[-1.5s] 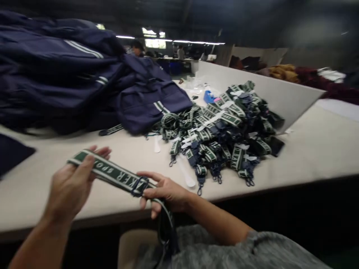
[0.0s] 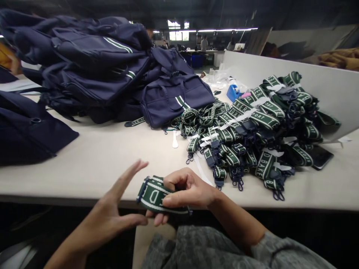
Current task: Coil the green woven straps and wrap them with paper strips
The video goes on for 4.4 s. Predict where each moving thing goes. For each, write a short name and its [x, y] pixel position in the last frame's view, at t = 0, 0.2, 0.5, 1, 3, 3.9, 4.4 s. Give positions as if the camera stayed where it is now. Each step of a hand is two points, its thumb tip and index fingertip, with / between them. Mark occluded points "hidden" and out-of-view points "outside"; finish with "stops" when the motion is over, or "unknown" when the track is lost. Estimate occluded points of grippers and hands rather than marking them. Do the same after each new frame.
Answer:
green woven strap: [159, 196] [157, 187] [155, 192] [144, 186] [149, 197] [169, 205] [160, 199]
white paper strip: [204, 170] [204, 170] [204, 170] [204, 170] [188, 184] [171, 187] [161, 193]
left hand: [145, 214]/[138, 164] [160, 195]/[156, 189] [149, 180]/[155, 183] [137, 171]/[144, 163] [159, 201]/[159, 196] [171, 201]/[172, 198] [164, 197]/[164, 197]
right hand: [164, 205]/[180, 195] [159, 182]/[174, 182] [160, 181]/[158, 168] [154, 189]/[153, 200] [182, 168]/[186, 170] [166, 187]/[168, 192] [168, 189]/[171, 195]

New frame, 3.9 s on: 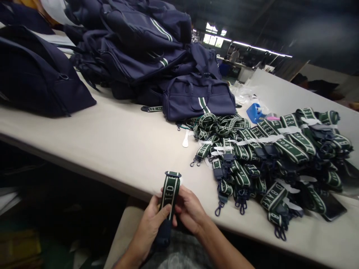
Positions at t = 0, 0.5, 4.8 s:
green woven strap: [168, 203] [161, 195] [177, 177]
white paper strip: [181, 187] [169, 190] [165, 185]
left hand: [173, 201]/[171, 197] [167, 194]/[164, 193] [158, 188]/[163, 191]

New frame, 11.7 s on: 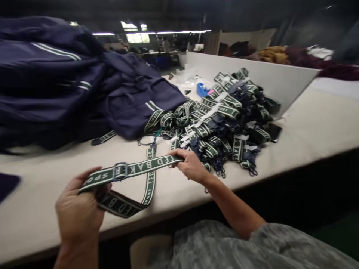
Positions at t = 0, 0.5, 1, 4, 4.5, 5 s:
green woven strap: [135, 169] [140, 175] [182, 160] [54, 215] [40, 221] [78, 213]
right hand: [173, 165]/[163, 160] [220, 149]/[214, 143] [248, 134]/[247, 132] [154, 218]/[155, 218] [150, 201]/[136, 217] [155, 218]/[142, 225]

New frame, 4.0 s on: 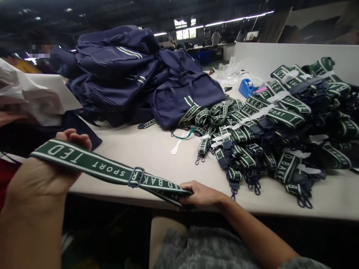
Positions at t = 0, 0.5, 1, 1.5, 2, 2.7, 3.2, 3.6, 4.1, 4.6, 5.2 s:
green woven strap: [118, 173] [111, 175] [130, 178] [165, 189] [181, 206] [158, 191] [164, 191] [171, 178] [149, 187] [148, 185] [142, 189]
white paper strip: [176, 146] [176, 146] [176, 146] [176, 146] [176, 146] [176, 146] [176, 146] [176, 146] [176, 146] [171, 166] [156, 188]
right hand: [179, 205]/[179, 205] [179, 188]/[165, 197] [183, 206]/[169, 206] [195, 205]/[185, 209] [183, 199]/[170, 214] [166, 201]/[173, 204] [167, 199]/[167, 194] [170, 189]/[172, 183] [174, 160]/[173, 158] [170, 172]/[178, 172] [163, 187]/[169, 182]

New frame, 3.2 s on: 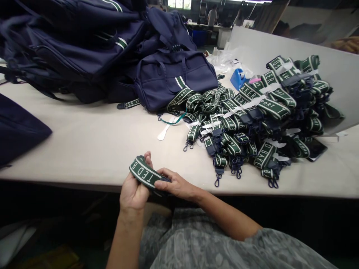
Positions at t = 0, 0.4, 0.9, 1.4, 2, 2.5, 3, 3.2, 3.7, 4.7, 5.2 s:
green woven strap: [149, 177] [157, 163] [131, 173] [130, 171] [123, 175] [123, 183] [128, 186] [135, 188] [123, 191] [97, 198] [104, 203]
white paper strip: [164, 132] [164, 132] [164, 132] [159, 152] [143, 174] [149, 172] [153, 172] [153, 173] [155, 175] [142, 168] [155, 166]
left hand: [138, 164]/[145, 154] [154, 164]/[160, 163] [135, 170]/[136, 171] [139, 169]/[137, 168] [144, 173]/[132, 170] [146, 178]/[144, 176] [150, 181]/[149, 178] [149, 184]/[147, 185] unknown
right hand: [152, 185]/[152, 180] [156, 175]/[158, 169] [161, 145]/[160, 143] [155, 158]/[164, 158] [149, 173]/[155, 168] [144, 176]/[146, 178] [149, 176]/[148, 179] [149, 177]/[149, 180] [154, 177]/[156, 179] [187, 143]/[184, 144] [145, 179]/[142, 182]

